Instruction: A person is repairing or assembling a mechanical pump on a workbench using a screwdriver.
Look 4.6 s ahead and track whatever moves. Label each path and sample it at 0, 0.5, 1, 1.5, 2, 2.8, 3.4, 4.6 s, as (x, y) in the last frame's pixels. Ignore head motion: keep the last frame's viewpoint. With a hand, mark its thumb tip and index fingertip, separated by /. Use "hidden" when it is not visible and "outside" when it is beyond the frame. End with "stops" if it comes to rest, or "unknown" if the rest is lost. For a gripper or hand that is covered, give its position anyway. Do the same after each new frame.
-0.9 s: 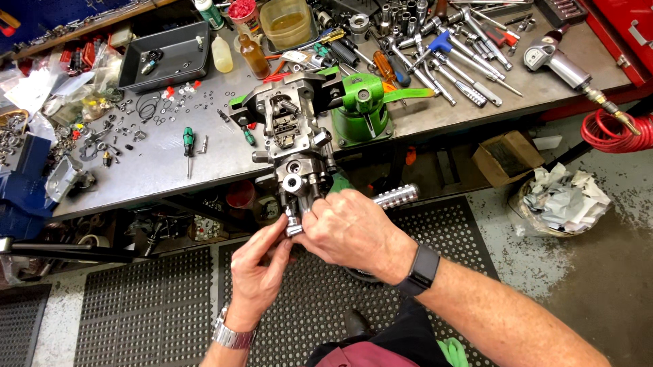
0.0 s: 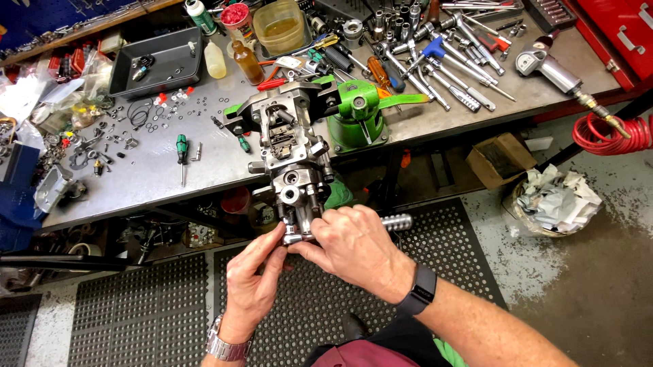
chrome ratchet wrench with socket: (349, 230) (348, 221) (302, 233) (347, 215) (348, 227) (338, 220) (320, 224) (337, 221)
left hand: (282, 250)/(285, 227) (284, 251)/(282, 228) (285, 253)/(287, 234) (286, 250)/(283, 231) (292, 264)/(287, 244) (280, 253)/(276, 233) (255, 240)/(261, 224) (282, 250)/(274, 229)
right hand: (291, 249)/(327, 239) (292, 241)/(315, 239) (291, 254)/(296, 250) (300, 226)/(312, 243) (307, 246)/(319, 263) (297, 251)/(318, 246) (291, 233)/(305, 239) (316, 231)/(320, 245)

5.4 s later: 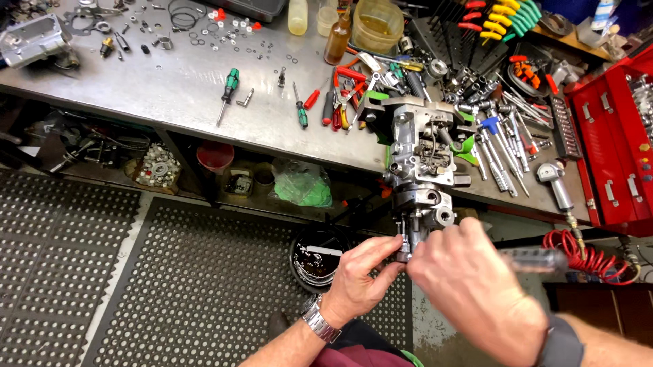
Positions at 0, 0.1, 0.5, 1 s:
chrome ratchet wrench with socket: (483, 258) (463, 257) (478, 258) (481, 254)
right hand: (433, 257)/(434, 265) (423, 259)/(431, 273) (439, 250)/(442, 275) (432, 252)/(448, 259)

